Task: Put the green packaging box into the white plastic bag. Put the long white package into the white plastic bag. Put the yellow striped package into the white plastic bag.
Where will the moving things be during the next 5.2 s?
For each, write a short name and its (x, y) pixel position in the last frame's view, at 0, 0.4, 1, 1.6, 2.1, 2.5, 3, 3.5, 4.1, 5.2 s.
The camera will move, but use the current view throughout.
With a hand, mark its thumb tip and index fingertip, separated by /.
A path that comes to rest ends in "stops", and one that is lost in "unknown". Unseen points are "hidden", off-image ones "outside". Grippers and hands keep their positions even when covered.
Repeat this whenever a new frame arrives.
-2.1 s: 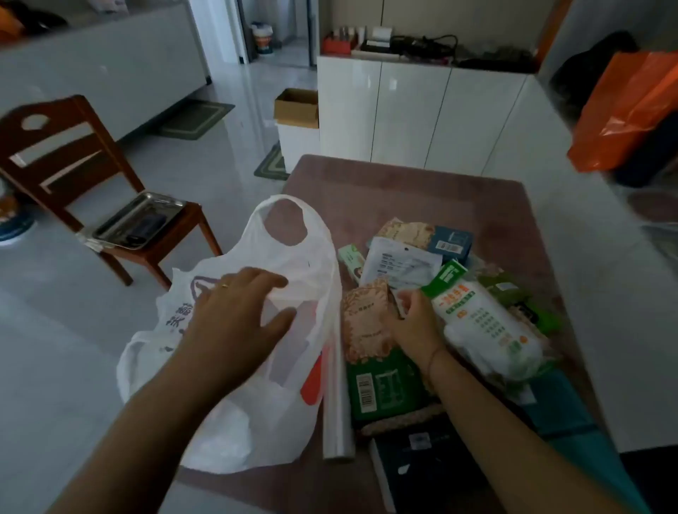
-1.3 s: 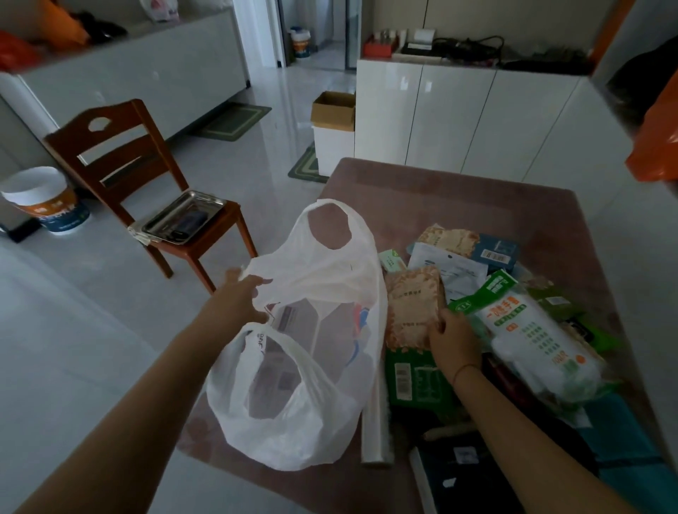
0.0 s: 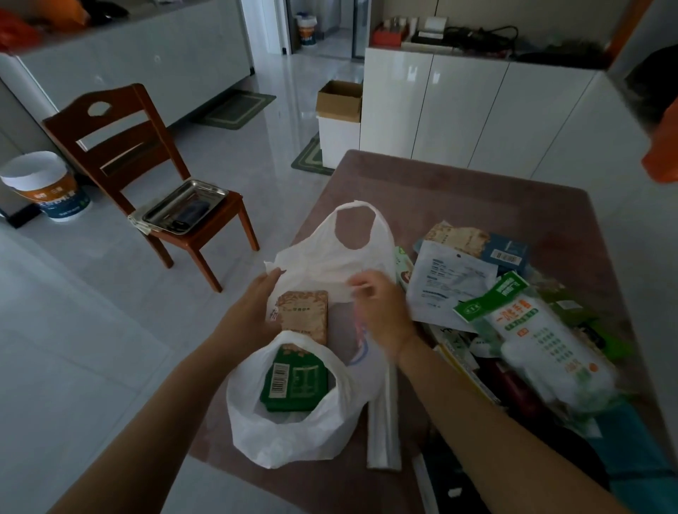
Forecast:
white plastic bag: (316, 344) (317, 342) (318, 342) (319, 344) (325, 350) (343, 359) (355, 354) (352, 353) (353, 379) (365, 373)
long white roll: (383, 408) (382, 404) (467, 279) (313, 349) (343, 357) (405, 345) stops
yellow striped and brown sponge pads: (466, 376) (466, 376) (466, 376) (466, 376) (466, 376) (466, 376) (466, 379) (463, 414) (464, 308) (438, 298)
left hand: (310, 315)/(291, 267) (305, 320)/(294, 265) (310, 316)/(296, 266) (294, 320)/(281, 260) (291, 326)/(275, 262) (321, 345)/(304, 277) (403, 369)/(395, 356) (399, 471)/(376, 472) (339, 325)/(309, 259) (311, 301)/(310, 308)
right hand: (362, 284)/(352, 283) (369, 350)/(397, 338) (452, 258)/(470, 257) (297, 333)/(322, 320) (321, 323)/(350, 310) (456, 334)/(461, 325) (458, 376)/(458, 363) (475, 444)/(452, 402) (429, 304)/(434, 295) (417, 382)/(418, 340)

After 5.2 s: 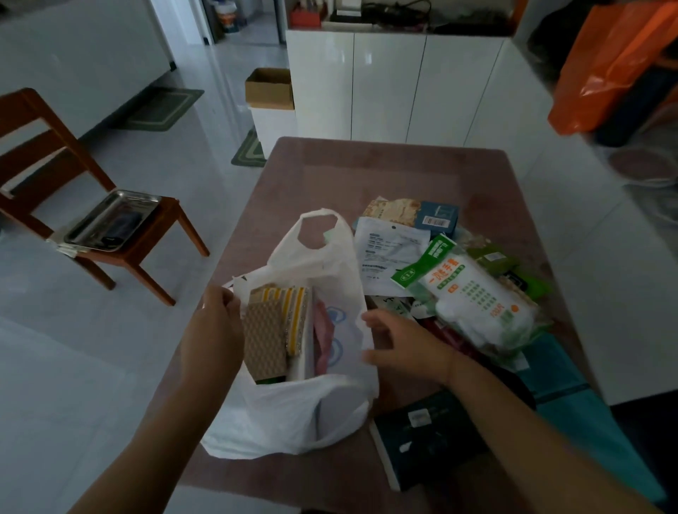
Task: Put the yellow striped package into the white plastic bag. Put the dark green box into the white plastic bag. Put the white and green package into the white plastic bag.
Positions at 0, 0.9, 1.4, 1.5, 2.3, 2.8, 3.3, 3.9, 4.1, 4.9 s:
white plastic bag: (297, 355) (296, 353) (285, 342) (284, 345) (319, 323) (343, 315) (330, 315) (335, 332) (336, 327) (361, 313)
dark green box: (426, 440) (374, 276) (256, 331) (303, 304) stops
white and green glove package: (469, 297) (469, 297) (469, 297) (469, 297) (469, 297) (465, 290) (470, 265) (357, 279) (378, 270) (404, 259)
left hand: (237, 295)/(236, 302) (237, 291)/(235, 297) (229, 286)/(220, 286) (230, 285)/(223, 287) (215, 255)/(213, 255) (289, 267)/(251, 242) (276, 284)/(280, 280) (251, 254)/(255, 259) (277, 252)/(253, 235) (297, 227)/(286, 243)
right hand: (354, 354)/(354, 313) (368, 269)/(370, 259) (242, 314)/(257, 312) (299, 295)/(316, 277) (372, 262)/(362, 252) (453, 268)/(476, 255) (469, 253)/(484, 252) (368, 278)/(381, 263) (385, 273)/(401, 259) (442, 266)/(462, 267)

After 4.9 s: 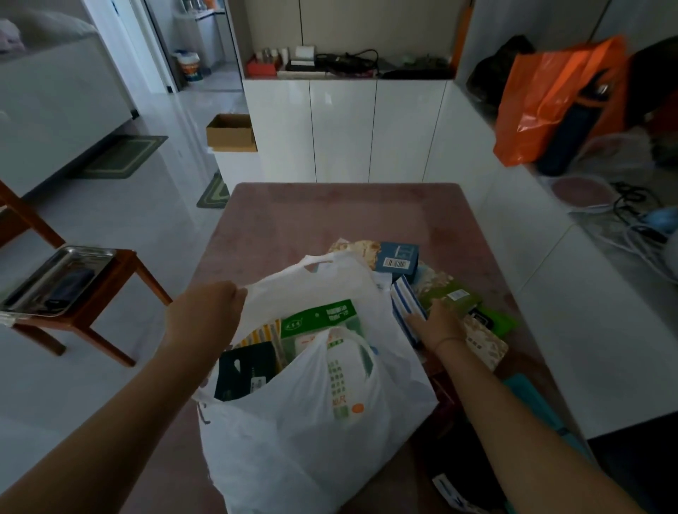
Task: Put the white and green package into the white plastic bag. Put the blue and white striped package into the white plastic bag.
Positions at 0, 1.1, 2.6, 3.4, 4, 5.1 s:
white plastic bag: (312, 387) (320, 398) (320, 401) (326, 376) (322, 381) (247, 373)
blue and white striped pad: (408, 307) (410, 311) (327, 385) stops
pink sponge pad: hidden hidden hidden (447, 279) (436, 252) (207, 439)
left hand: (241, 291)/(228, 311) (368, 374)/(369, 421) (298, 318)/(299, 296) (294, 328)/(291, 281) (286, 338)/(297, 283) (172, 324)/(169, 306)
right hand: (404, 313)/(425, 310) (400, 322)/(416, 307) (394, 307)/(393, 299) (452, 272)/(462, 275) (429, 248)/(453, 236) (298, 321)/(288, 303)

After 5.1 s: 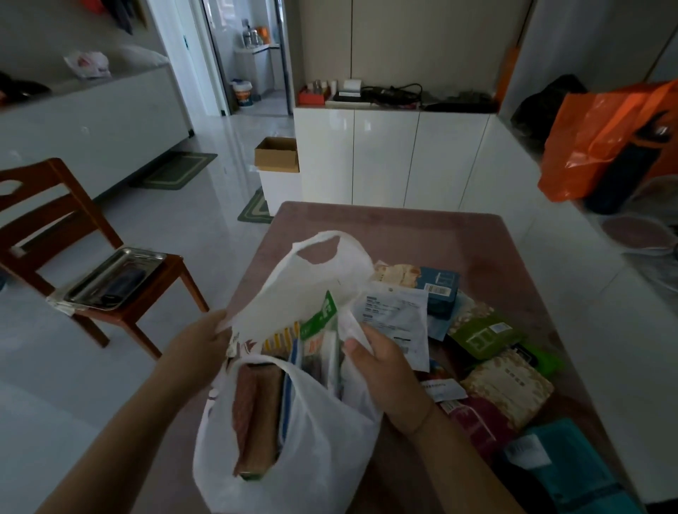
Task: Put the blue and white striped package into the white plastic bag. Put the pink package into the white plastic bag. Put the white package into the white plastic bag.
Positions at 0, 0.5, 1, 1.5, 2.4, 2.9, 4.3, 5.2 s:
white plastic bag: (295, 382) (304, 389) (300, 387) (303, 394) (289, 398) (297, 419) (301, 404) (317, 389)
flat white package: (394, 322) (394, 322) (394, 322) (394, 322) (394, 322) (394, 322) (392, 313) (318, 333)
left hand: (231, 328)/(227, 311) (339, 320)/(364, 353) (352, 406)/(346, 392) outside/(354, 486) outside (365, 464)/(369, 446) (301, 305)/(319, 253) (293, 302)/(311, 233)
right hand: (347, 336)/(337, 318) (354, 348)/(351, 330) (364, 350)/(360, 340) (355, 364)/(354, 355) (322, 217)/(317, 233) (338, 265)/(350, 214) (383, 362)/(393, 328) (327, 346)/(317, 337)

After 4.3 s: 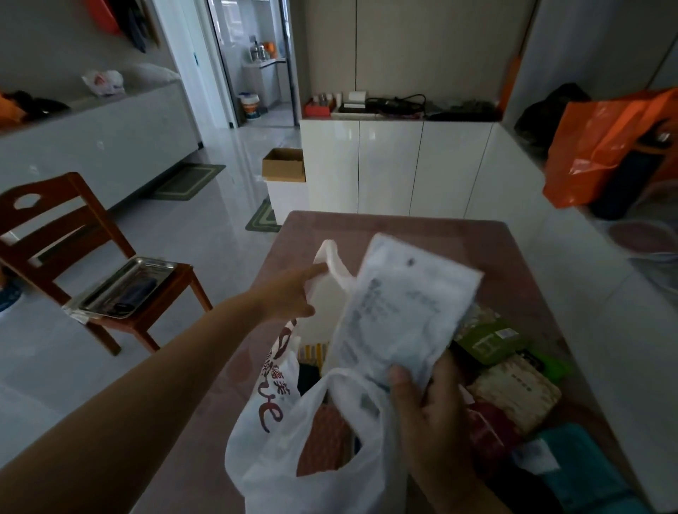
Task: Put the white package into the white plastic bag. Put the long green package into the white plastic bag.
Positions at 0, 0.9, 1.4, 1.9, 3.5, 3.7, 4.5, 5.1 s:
white plastic bag: (312, 408) (328, 393) (335, 390) (334, 397) (324, 390) (334, 395) (332, 391) (327, 391)
flat white package: (400, 318) (329, 339) (336, 356) (336, 356) hidden hidden hidden hidden
white printed snack pouch: (447, 391) (447, 391) (423, 360) (474, 325) (377, 359) stops
long light green box: (416, 411) (416, 411) (416, 411) (416, 411) (409, 341) (460, 317) (331, 409) (323, 399)
left hand: (312, 311)/(329, 261) (305, 308)/(321, 242) (307, 313)/(323, 245) (311, 316)/(329, 249) (306, 313)/(320, 246) (309, 313)/(327, 249) (315, 314)/(334, 250) (309, 313)/(326, 251)
right hand: (393, 364)/(401, 333) (338, 351)/(328, 343) (405, 377)/(417, 358) (474, 326)/(478, 317) (407, 371)/(417, 359) (460, 363)/(464, 342) (303, 443)/(323, 404) (420, 353)/(414, 343)

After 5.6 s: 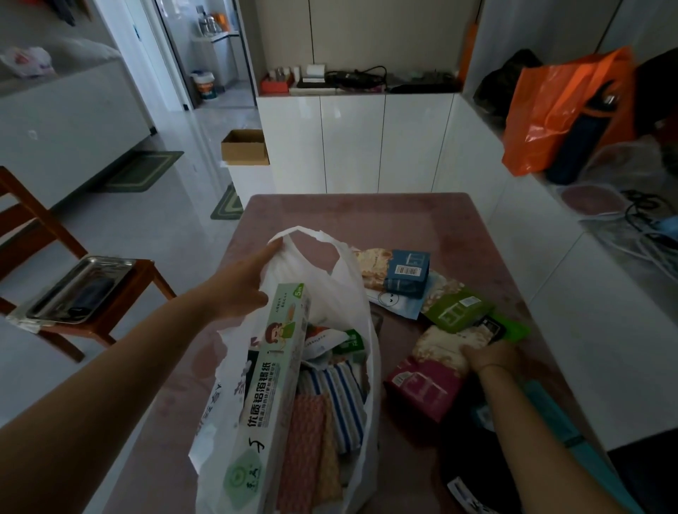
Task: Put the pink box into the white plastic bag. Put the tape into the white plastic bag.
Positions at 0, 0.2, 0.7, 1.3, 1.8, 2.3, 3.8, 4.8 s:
white plastic bag: (291, 382) (293, 381) (286, 386) (287, 395) (298, 390) (298, 387) (322, 362) (303, 367)
pink and tan box: (440, 368) (428, 371) (407, 257) (362, 417) (349, 366) stops
roll of tape: hidden hidden hidden hidden hidden (367, 324) (356, 291) (288, 311)
left hand: (267, 297)/(282, 234) (266, 294)/(282, 234) (268, 293)/(284, 233) (276, 299)/(292, 243) (285, 295)/(295, 234) (290, 310)/(283, 232) (280, 303)/(303, 262) (250, 296)/(277, 251)
right hand: (455, 349)/(484, 353) (460, 342)/(471, 344) (461, 227)/(473, 219) (341, 314)/(339, 297) (361, 303)/(364, 297) (392, 383)/(392, 413) (345, 287)/(364, 273) (289, 323)/(295, 308)

